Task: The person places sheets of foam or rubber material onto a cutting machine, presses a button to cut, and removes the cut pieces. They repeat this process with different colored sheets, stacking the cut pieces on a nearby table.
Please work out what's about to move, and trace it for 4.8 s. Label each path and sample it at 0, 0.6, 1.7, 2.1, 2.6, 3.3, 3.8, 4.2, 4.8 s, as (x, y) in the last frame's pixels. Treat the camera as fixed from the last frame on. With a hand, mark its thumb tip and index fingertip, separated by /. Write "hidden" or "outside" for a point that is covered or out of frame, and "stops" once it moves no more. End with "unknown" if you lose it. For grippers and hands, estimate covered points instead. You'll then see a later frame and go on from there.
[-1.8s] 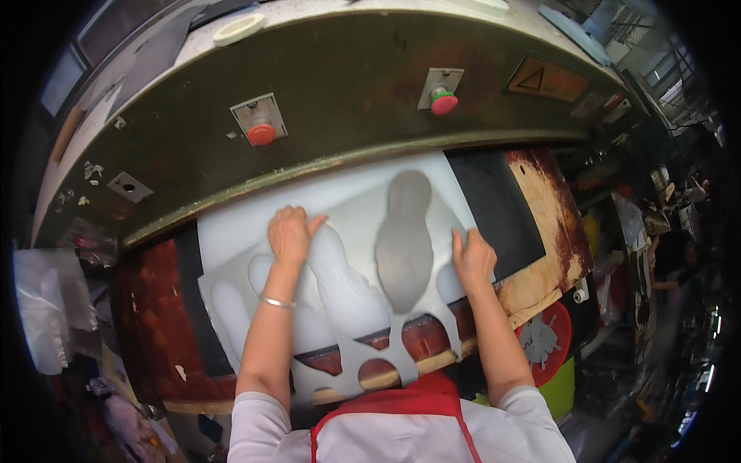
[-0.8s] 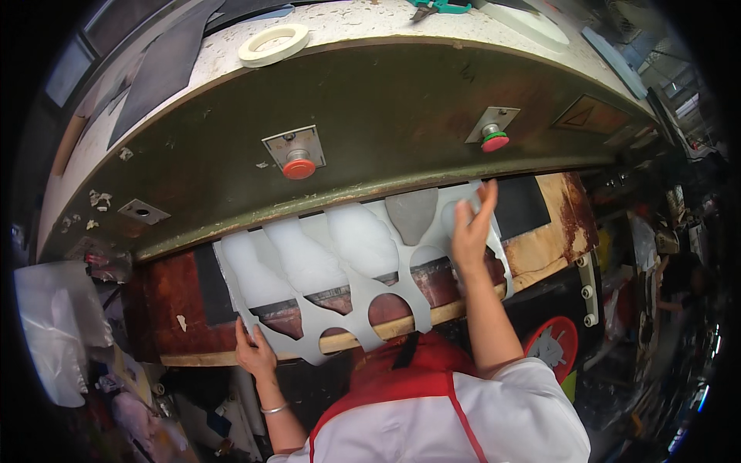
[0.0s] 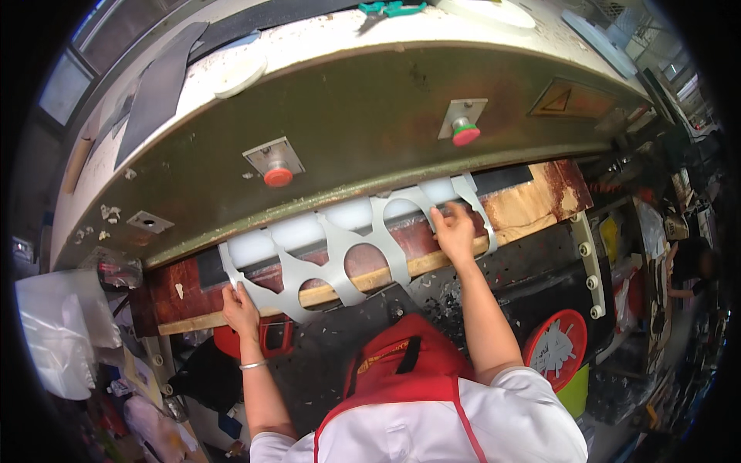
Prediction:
grey sheet with sole-shaped holes: (353, 245) (360, 276) (384, 323) (400, 313) (391, 327) (391, 327) (391, 327) (391, 327) (377, 341)
grey sole-outline cut piece: hidden hidden (456, 315) (456, 315) (449, 310) (393, 448) (233, 448) (148, 375) (204, 365)
grey leaf-shaped cut piece: hidden hidden (434, 327) (431, 325) (426, 322) (397, 431) (537, 315) (531, 333) (512, 356)
wooden sliding press table: (365, 260) (369, 286) (366, 296) stops
left hand: (239, 284)/(238, 290) (245, 343)/(248, 341) (419, 360)/(430, 336) (409, 365)/(422, 337) (396, 333)/(412, 320) (366, 427)/(371, 405) (197, 450)/(214, 443) (150, 384)/(146, 378) (265, 390)/(256, 384)
right hand: (434, 209)/(446, 206) (462, 281)/(472, 270) (498, 354)/(507, 346) (440, 349)/(432, 349) (444, 347)/(437, 343) (430, 434)/(444, 426) (548, 322)/(542, 312) (549, 321)/(545, 310) (512, 319)/(517, 305)

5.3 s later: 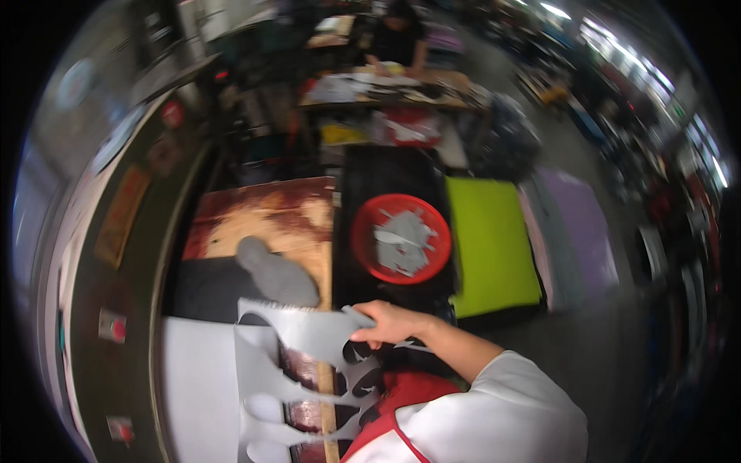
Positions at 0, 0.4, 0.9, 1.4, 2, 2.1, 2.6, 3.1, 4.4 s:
grey sheet with sole-shaped holes: (295, 376) (468, 342) (590, 406) (606, 443) outside outside outside hidden hidden
grey leaf-shaped cut piece: (370, 324) (540, 375) (575, 451) outside outside outside outside (588, 392) (581, 281)
left hand: outside (276, 381)/(266, 363) (590, 338)/(585, 332) (657, 372)/(655, 371) unknown
right hand: (354, 335)/(352, 329) (539, 358)/(537, 360) (582, 442)/(578, 441) outside outside outside outside (584, 395)/(580, 399) (584, 275)/(573, 282)

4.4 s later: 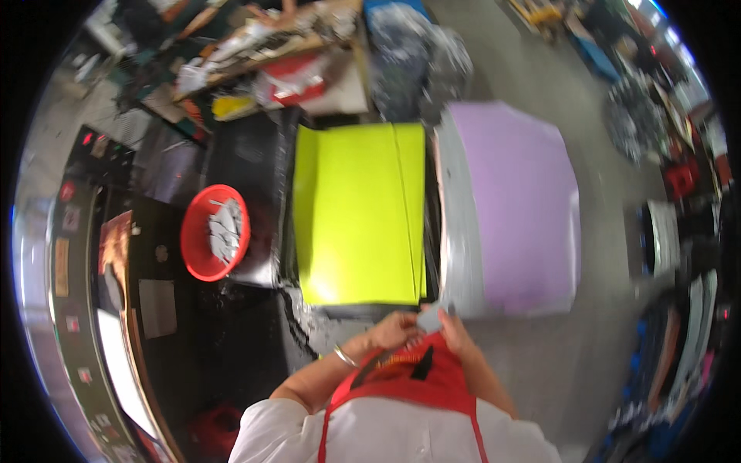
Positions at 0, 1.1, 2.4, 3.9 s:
grey leaf-shaped cut piece: (432, 318) (400, 332) hidden (346, 365)
purple sheets: (519, 203) (497, 212) (498, 261) (361, 223)
uncut glossy grey sheet: hidden hidden (517, 130) (501, 220)
left hand: (420, 332)/(421, 334) (395, 350)/(393, 350) (449, 280)/(449, 291) (338, 352)/(335, 357)
right hand: (441, 309)/(427, 311) (510, 300)/(507, 314) (524, 369)/(528, 365) (462, 324)/(460, 328)

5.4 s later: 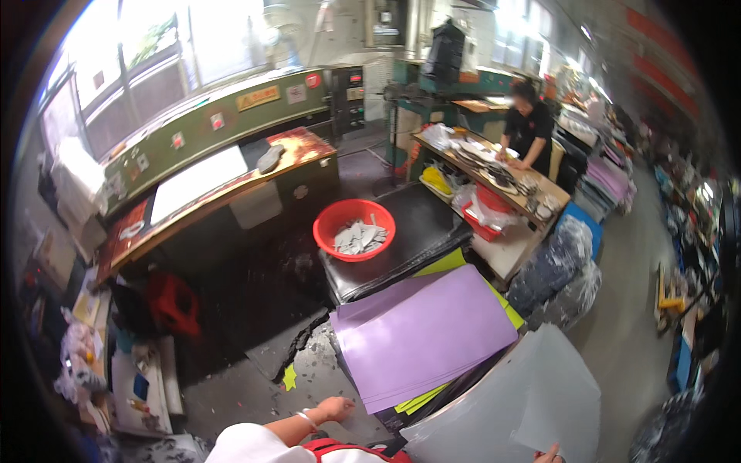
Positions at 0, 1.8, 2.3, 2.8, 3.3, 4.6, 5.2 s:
grey sole-outline cut piece: (131, 230) (131, 230) (131, 230) (131, 230) (131, 230) (153, 184) (194, 197)
grey leaf-shaped cut piece: hidden hidden (167, 258) (160, 231) (154, 240) (153, 185) (176, 190)
uncut glossy grey sheet: (527, 405) (283, 183) (227, 221) (219, 222) (235, 223) (216, 210) (216, 210)
left hand: (353, 409)/(355, 407) (182, 255)/(186, 253) (162, 252)/(166, 258) (151, 225)/(154, 227) (143, 243)/(141, 240) (146, 182)/(149, 184) (186, 186)/(193, 189)

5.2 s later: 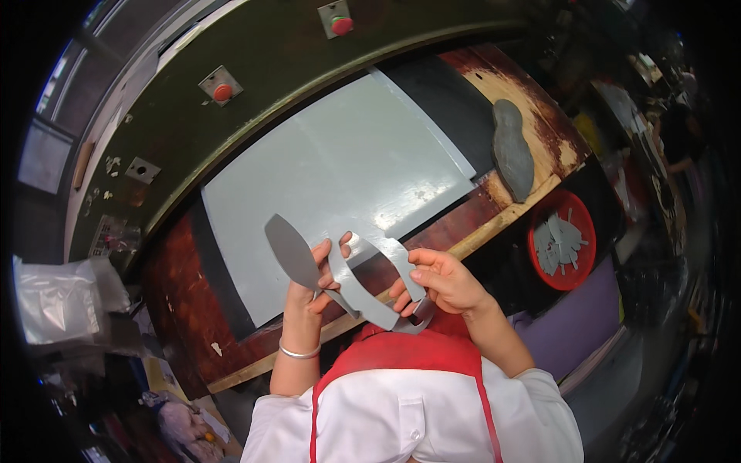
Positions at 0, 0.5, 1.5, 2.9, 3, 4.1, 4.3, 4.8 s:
sole-shaped metal cutting die: (512, 150) (512, 150) (512, 150) (505, 141) (506, 142) (475, 134) (416, 159) (283, 188)
grey sole-outline cut piece: (376, 281) (424, 244) (346, 348) hidden hidden hidden hidden hidden
grey leaf-shaped cut piece: (294, 253) (332, 258) (284, 302) hidden hidden hidden hidden hidden
uncut glossy grey sheet: (336, 191) (336, 191) (336, 191) (328, 184) (324, 188) (331, 168) (319, 167) (320, 160)
left hand: (324, 240)/(343, 237) (312, 241)/(325, 232) (253, 297)/(248, 283) (381, 246)/(373, 225) (383, 248)/(371, 227) (381, 219)/(372, 201) (306, 241)/(290, 227) (297, 267)/(268, 254)
right hand: (410, 272)/(393, 267) (443, 232)/(429, 222) (298, 313)/(301, 326) (495, 191)/(519, 167) (494, 191)/(517, 165) (514, 195)/(512, 136) (464, 212)/(451, 147) (293, 235)/(280, 183)

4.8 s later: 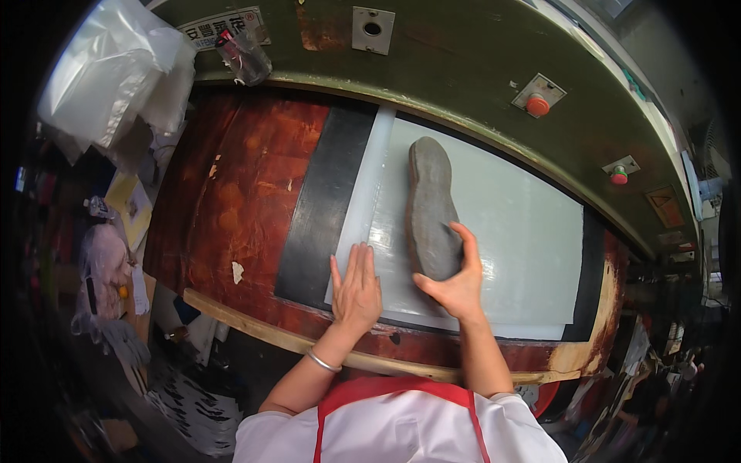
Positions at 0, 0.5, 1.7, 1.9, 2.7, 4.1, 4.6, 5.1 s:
sole-shaped metal cutting die: (433, 211) (413, 196) (377, 118) (377, 118) (366, 176) (485, 162) stops
uncut glossy grey sheet: (480, 226) (486, 224) (462, 206) stops
wooden sliding press table: (388, 255) (388, 255) (486, 218) (501, 238) (492, 298) (431, 235) (473, 222) (527, 230)
left hand: (376, 280)/(366, 248) (376, 259)/(368, 224) (358, 174)/(356, 168) (344, 187)/(343, 182) (336, 251)/(340, 229) (380, 216)/(384, 202) (368, 186)/(372, 177) (360, 177)/(359, 168)
right hand: (421, 275)/(453, 224) (395, 241)/(431, 198) (462, 221)/(466, 227) (452, 239)/(453, 243) (362, 248)/(401, 204) (609, 172)/(631, 192) (573, 251)/(596, 260) (514, 373)/(515, 376)

